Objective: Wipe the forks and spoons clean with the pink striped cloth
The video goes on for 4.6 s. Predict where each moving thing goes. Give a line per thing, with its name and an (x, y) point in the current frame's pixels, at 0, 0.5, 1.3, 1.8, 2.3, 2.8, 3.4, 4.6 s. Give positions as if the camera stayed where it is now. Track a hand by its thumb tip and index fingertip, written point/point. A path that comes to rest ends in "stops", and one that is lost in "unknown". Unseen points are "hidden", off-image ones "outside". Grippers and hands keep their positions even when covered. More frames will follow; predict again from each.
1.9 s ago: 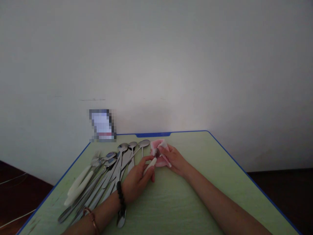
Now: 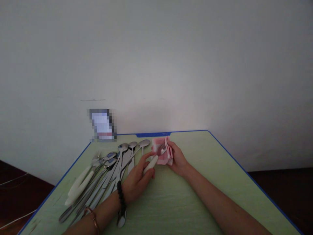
right hand: (165, 140)/(158, 143) (164, 142)/(158, 144) (163, 144)/(161, 144) (162, 148)/(159, 145) (159, 152)/(158, 146) (162, 145)/(161, 143) (162, 147)/(162, 143) (159, 150)/(159, 140)

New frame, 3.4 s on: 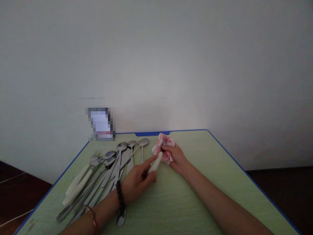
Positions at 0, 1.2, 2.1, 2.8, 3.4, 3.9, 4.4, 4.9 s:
white-handled fork: (159, 158) (153, 153) (155, 155) (155, 153) (155, 155) (155, 153) (157, 149) (154, 153)
left hand: (155, 172)/(158, 154) (151, 164)/(153, 153) (151, 166)/(154, 152) (153, 165)/(154, 151) (151, 164)/(154, 151) (147, 159)/(152, 150) (149, 161)/(156, 150) (150, 165)/(159, 157)
right hand: (162, 146)/(162, 142) (159, 149)/(159, 139) (163, 147)/(162, 142) (161, 148)/(159, 143) (162, 143)/(160, 140) (163, 143)/(160, 140) (163, 142)/(161, 142) (165, 140)/(161, 137)

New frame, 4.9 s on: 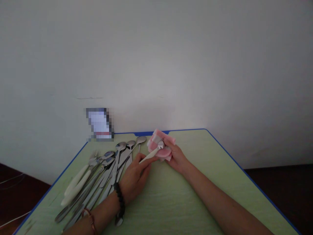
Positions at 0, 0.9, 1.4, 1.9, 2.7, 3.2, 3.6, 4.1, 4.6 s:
left hand: (149, 165)/(157, 157) (150, 169)/(158, 170) (151, 168)/(160, 164) (156, 171)/(160, 160) (155, 170)/(160, 159) (153, 167)/(157, 163) (153, 167)/(159, 166) (153, 168)/(160, 159) (152, 165)/(153, 152)
right hand: (164, 139)/(160, 137) (159, 142)/(156, 141) (163, 138)/(159, 135) (161, 140)/(158, 140) (158, 143)/(157, 141) (164, 138)/(161, 139) stops

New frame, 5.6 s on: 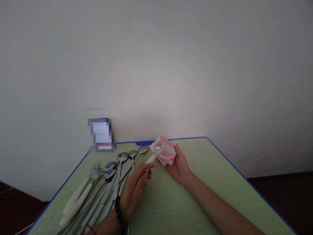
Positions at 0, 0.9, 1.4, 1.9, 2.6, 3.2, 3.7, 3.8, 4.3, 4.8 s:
white-handled fork: (153, 157) (158, 161) (159, 170) (158, 162) (159, 160) (158, 158) (158, 158) (158, 157) (159, 156) (160, 160)
pink striped cloth: (163, 151) (164, 153) (159, 157) (160, 156) (158, 157) (158, 159) (158, 159) (158, 159) (160, 158) (161, 162)
left hand: (147, 171)/(155, 164) (156, 181)/(161, 167) (158, 194)/(166, 174) (155, 177)/(157, 162) (156, 177)/(158, 162) (155, 175)/(157, 162) (154, 174)/(156, 161) (153, 172)/(154, 162) (154, 172)/(153, 166) (158, 179)/(158, 172)
right hand: (174, 144)/(164, 143) (175, 144)/(165, 146) (160, 155)/(158, 152) (162, 150)/(158, 153) (163, 149)/(159, 157) (162, 150)/(157, 158) (162, 150)/(157, 156) (162, 151)/(156, 156) (167, 148)/(160, 151) (163, 152)/(161, 157)

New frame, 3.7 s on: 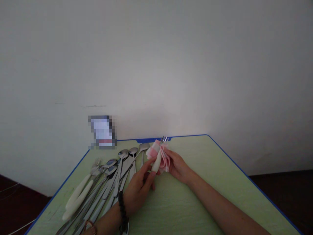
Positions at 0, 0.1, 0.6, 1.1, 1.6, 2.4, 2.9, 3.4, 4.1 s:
white-handled fork: (159, 155) (159, 155) (160, 154) (162, 157) (163, 158) (162, 158) (162, 161) (161, 157) (157, 155)
left hand: (155, 171)/(157, 159) (154, 169)/(155, 159) (155, 169)/(154, 163) (159, 176)/(159, 170) (156, 171)/(157, 168) (158, 175)/(156, 169) (161, 182)/(162, 174) (158, 175)/(158, 173) (153, 170)/(150, 171)
right hand: (163, 147)/(158, 153) (163, 148)/(157, 154) (168, 145)/(161, 148) (164, 149)/(162, 154) (167, 147)/(164, 150) (165, 146)/(161, 152) (166, 147)/(162, 153) (166, 147)/(161, 151) (164, 149)/(162, 149)

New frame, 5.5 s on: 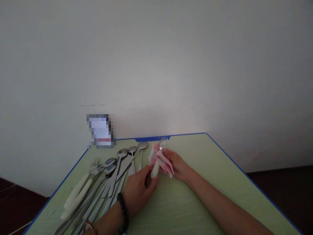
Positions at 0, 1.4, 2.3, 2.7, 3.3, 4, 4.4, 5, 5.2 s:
white-handled fork: (158, 158) (159, 162) (160, 162) (159, 161) (162, 160) (159, 165) (150, 176) (155, 170) (159, 171)
pink striped cloth: (161, 160) (169, 154) (167, 155) (163, 160) (164, 163) (162, 171) (157, 184) (158, 169) (163, 170)
left hand: (156, 176)/(155, 175) (158, 178)/(151, 186) (159, 180)/(152, 189) (158, 180)/(152, 188) (158, 179)/(153, 188) (146, 163)/(148, 165) (148, 163)/(148, 175) (145, 160)/(146, 178) (147, 163)/(147, 180)
right hand: (163, 148)/(159, 153) (167, 142)/(161, 146) (167, 141)/(160, 147) (165, 143)/(153, 153) (166, 144)/(158, 159) (155, 154)/(156, 164) (145, 178)/(146, 178) (158, 179)/(159, 173) (164, 176)/(166, 175)

